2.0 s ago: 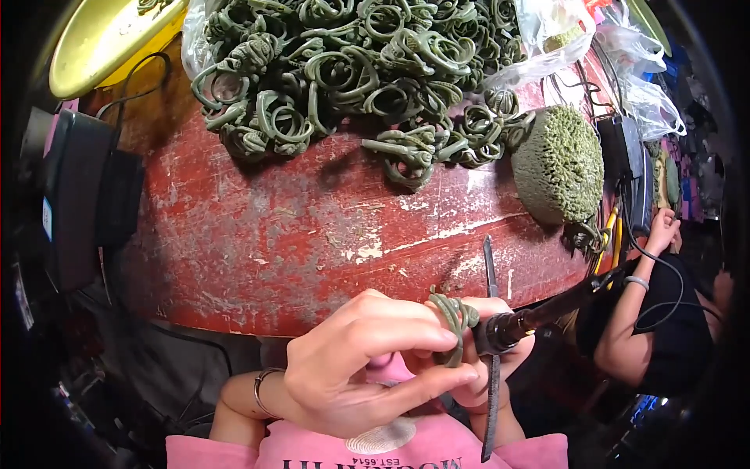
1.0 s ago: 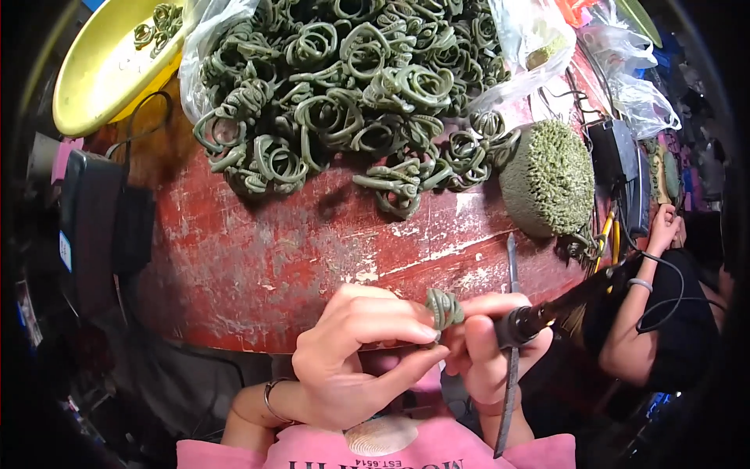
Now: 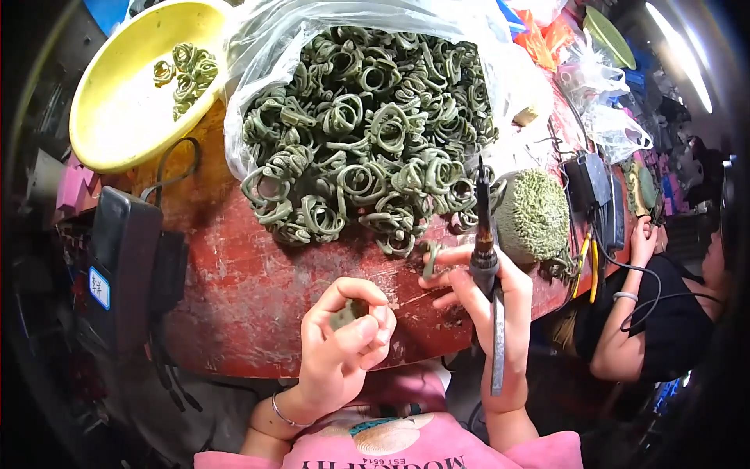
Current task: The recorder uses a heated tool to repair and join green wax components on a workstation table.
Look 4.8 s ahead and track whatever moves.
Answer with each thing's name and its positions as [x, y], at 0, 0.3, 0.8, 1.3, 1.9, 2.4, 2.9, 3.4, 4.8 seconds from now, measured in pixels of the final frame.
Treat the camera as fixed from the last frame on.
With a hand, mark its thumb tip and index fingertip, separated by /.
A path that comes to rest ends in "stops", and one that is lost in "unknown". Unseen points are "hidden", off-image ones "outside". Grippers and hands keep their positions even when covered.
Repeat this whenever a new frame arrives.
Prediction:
black heated soldering tool: [484, 246] [488, 267] [490, 289] [470, 290] [519, 290] [587, 296] [590, 275] [593, 255] [552, 327]
flat metal scraping blade: [498, 317] [498, 326] [499, 344] [484, 342] [522, 331] [570, 344] [570, 319] [576, 298] [537, 356]
green wax ring cluster: [349, 317] [355, 324] [379, 321] [396, 321] [414, 360] [409, 341] [430, 290] [440, 284] [442, 336]
green wax ring cluster: [430, 260] [427, 278] [420, 287] [422, 295] [467, 342] [531, 304] [561, 268] [557, 252] hidden
left hand: [369, 319]/[376, 295] [398, 320]/[395, 305] [413, 305]/[408, 286] [416, 312]/[414, 278] [464, 368]/[454, 316] [446, 334]/[452, 300] [448, 272]/[433, 216] [455, 268]/[452, 221] [477, 314]/[481, 297]
right hand: [455, 270]/[449, 253] [455, 289]/[449, 275] [453, 306]/[447, 294] [439, 308]/[448, 281] [481, 324]/[469, 322] [548, 298]/[545, 295] [570, 270]/[569, 271] [577, 251]/[574, 249] [488, 337]/[503, 313]

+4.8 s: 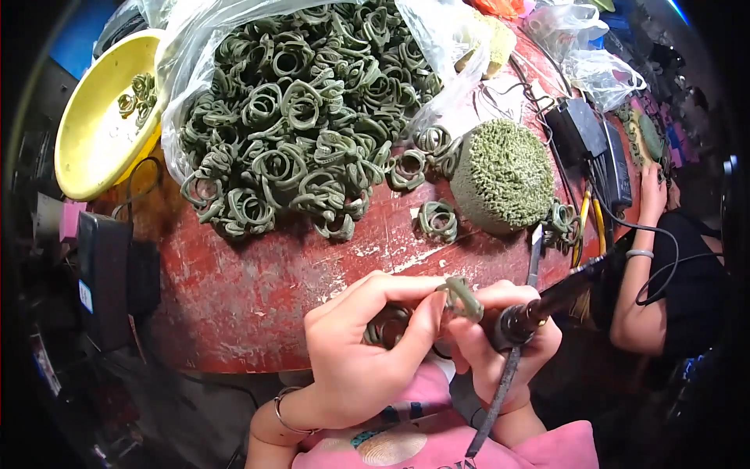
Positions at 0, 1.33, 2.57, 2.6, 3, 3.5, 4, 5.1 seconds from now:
black heated soldering tool: [534, 312] [570, 322] [542, 308] [542, 308] [558, 286] [541, 270] [493, 317] [492, 316]
flat metal scraping blade: [516, 349] [544, 349] [526, 328] [531, 329] [549, 335] [546, 318] [518, 340] [516, 339]
green wax ring cluster: [388, 326] [405, 334] [378, 337] [377, 337] [373, 314] [382, 305] stops
green wax ring cluster: [461, 300] [488, 306] [420, 336] [420, 335] [408, 314] [411, 305] [419, 299] [418, 301]
left hand: [431, 299]/[433, 279] [451, 326]/[438, 274] [437, 323]/[432, 286] [440, 324]/[434, 287] [415, 295]/[411, 272] [419, 295]/[415, 268] [423, 284]/[417, 262] [417, 288]/[414, 264]
right hand: [452, 326]/[469, 296] [494, 320]/[498, 285] [493, 337]/[474, 323] [495, 329]/[475, 309] [533, 300]/[532, 286] [521, 285]/[540, 276] [467, 334]/[494, 310] [463, 335]/[492, 308]

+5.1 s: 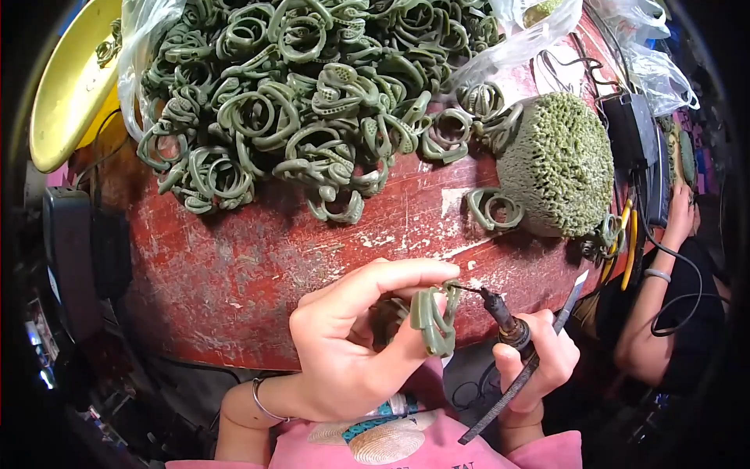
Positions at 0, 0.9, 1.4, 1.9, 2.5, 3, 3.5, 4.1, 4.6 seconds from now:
black heated soldering tool: [511, 328] [514, 329] [528, 330] [529, 331] [524, 340] [523, 340] [523, 337] [517, 340] [508, 341]
green wax ring cluster: [388, 319] [389, 321] [392, 325] [396, 335] [396, 343] [395, 342] [385, 333] stops
green wax ring cluster: [436, 319] [436, 320] [442, 322] [448, 333] [442, 330] [439, 329] [437, 326] stops
left hand: [438, 304]/[435, 265] [439, 316]/[438, 271] [443, 316]/[446, 267] [447, 318]/[456, 274] [421, 319]/[444, 292] [415, 319]/[441, 290] [402, 317]/[427, 284] stops
right hand: [475, 347]/[512, 318] [479, 346]/[513, 319] [496, 345]/[518, 323] [503, 344]/[517, 323] [492, 357]/[509, 332] [492, 357]/[510, 333] [495, 354]/[510, 333] [486, 356]/[508, 332] [469, 357]/[505, 330]

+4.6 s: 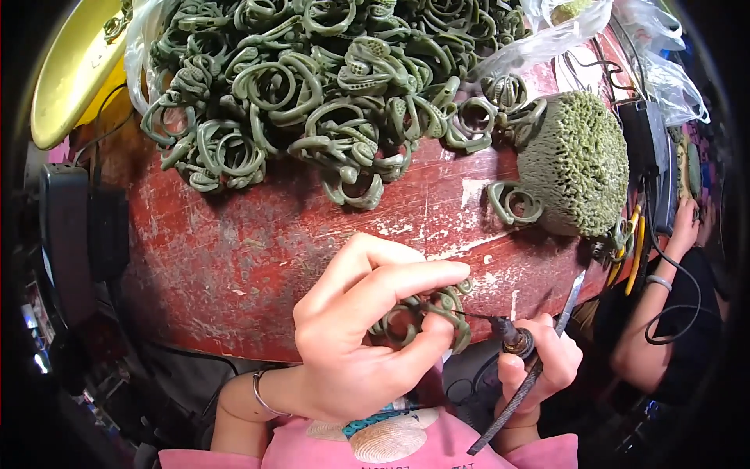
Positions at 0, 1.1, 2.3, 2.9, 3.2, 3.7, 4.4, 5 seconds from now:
black heated soldering tool: [516, 339] [516, 337] [596, 327] [581, 334] [570, 337] [576, 331] [576, 332] [579, 342]
flat metal scraping blade: [538, 366] [537, 365] [578, 338] [560, 348] [555, 352] [558, 349] [558, 343] [558, 353]
green wax ring cluster: [396, 325] [397, 325] hidden [419, 407] [425, 402] [427, 423] [404, 365] [403, 359]
green wax ring cluster: [451, 315] [452, 314] [448, 353] [454, 366] [462, 373] [506, 367] [492, 360] [479, 355]
left hand: [414, 306]/[447, 272] [421, 306]/[448, 271] [468, 336]/[480, 308] [492, 354]/[468, 269] [489, 359]/[466, 270] [467, 366]/[493, 297] [454, 352]/[481, 310] [453, 356]/[474, 315]
right hand: [477, 354]/[513, 328] [483, 352]/[513, 328] [571, 335]/[538, 328] [513, 356]/[495, 312] [494, 361]/[484, 323] [484, 350]/[487, 330] [495, 330]/[495, 318] [510, 335]/[503, 316]

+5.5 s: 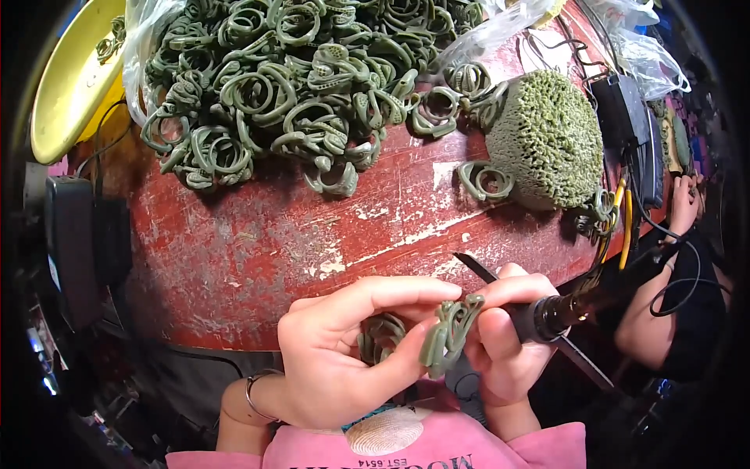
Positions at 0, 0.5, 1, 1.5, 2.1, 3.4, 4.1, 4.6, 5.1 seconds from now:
black heated soldering tool: [562, 312] [553, 293] [560, 295] [553, 295] [564, 302] [590, 301] [530, 290] [503, 308] [498, 309]
flat metal scraping blade: [539, 321] [532, 312] [535, 313] [530, 313] [542, 320] [558, 316] [532, 351] [528, 338] [526, 337]
green wax ring cluster: [382, 338] [384, 335] [382, 333] [392, 340] [393, 343] [394, 324] [327, 315] hidden hidden
green wax ring cluster: [450, 334] [453, 329] [454, 328] [442, 330] [443, 322] [471, 301] [414, 295] stops
left hand: [433, 326]/[439, 283] [433, 317]/[447, 274] [428, 313]/[445, 280] [433, 330]/[448, 270] [435, 340]/[449, 262] [445, 321]/[454, 264] [378, 284]/[385, 257] [359, 280]/[379, 259] [354, 282]/[375, 263]
right hand: [472, 316]/[466, 303] [465, 314]/[466, 293] [466, 312]/[469, 294] [458, 317]/[464, 300] [466, 331]/[475, 301] [500, 323]/[507, 288] [505, 313]/[512, 281] [463, 335]/[504, 299] [459, 337]/[500, 298]

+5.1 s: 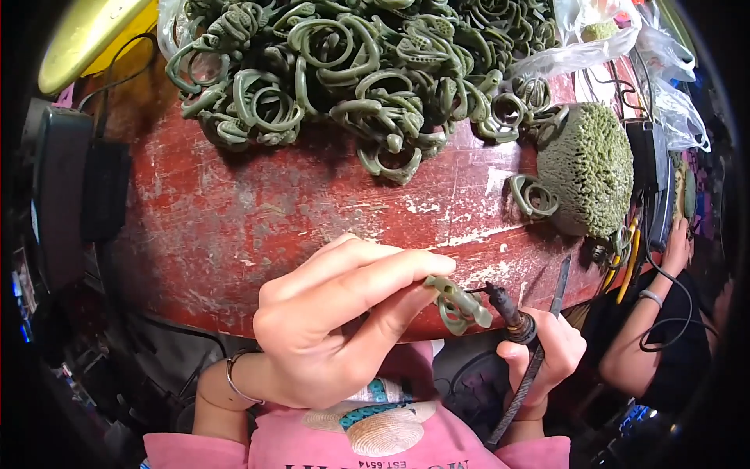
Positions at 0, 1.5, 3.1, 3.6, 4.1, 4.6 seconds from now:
black heated soldering tool: [517, 324] [518, 326] [572, 337] [588, 360] [592, 346] [593, 340]
flat metal scraping blade: [539, 354] [540, 356] [549, 365] [558, 379] [560, 372] [559, 370]
green wax ring cluster: hidden hidden [417, 341] [426, 384] [430, 368] [433, 373]
green wax ring cluster: [458, 304] [459, 306] [487, 310] [507, 334] [506, 350] [501, 354]
left hand: [396, 280]/[427, 262] [412, 285]/[428, 260] [451, 313]/[457, 295] [467, 340]/[481, 342] [483, 380]/[510, 315] [482, 400]/[517, 313]
right hand: [476, 347]/[517, 313] [473, 349]/[519, 318] [478, 348]/[500, 303] [496, 379]/[498, 352] [512, 365]/[516, 355] [505, 360]/[513, 342]

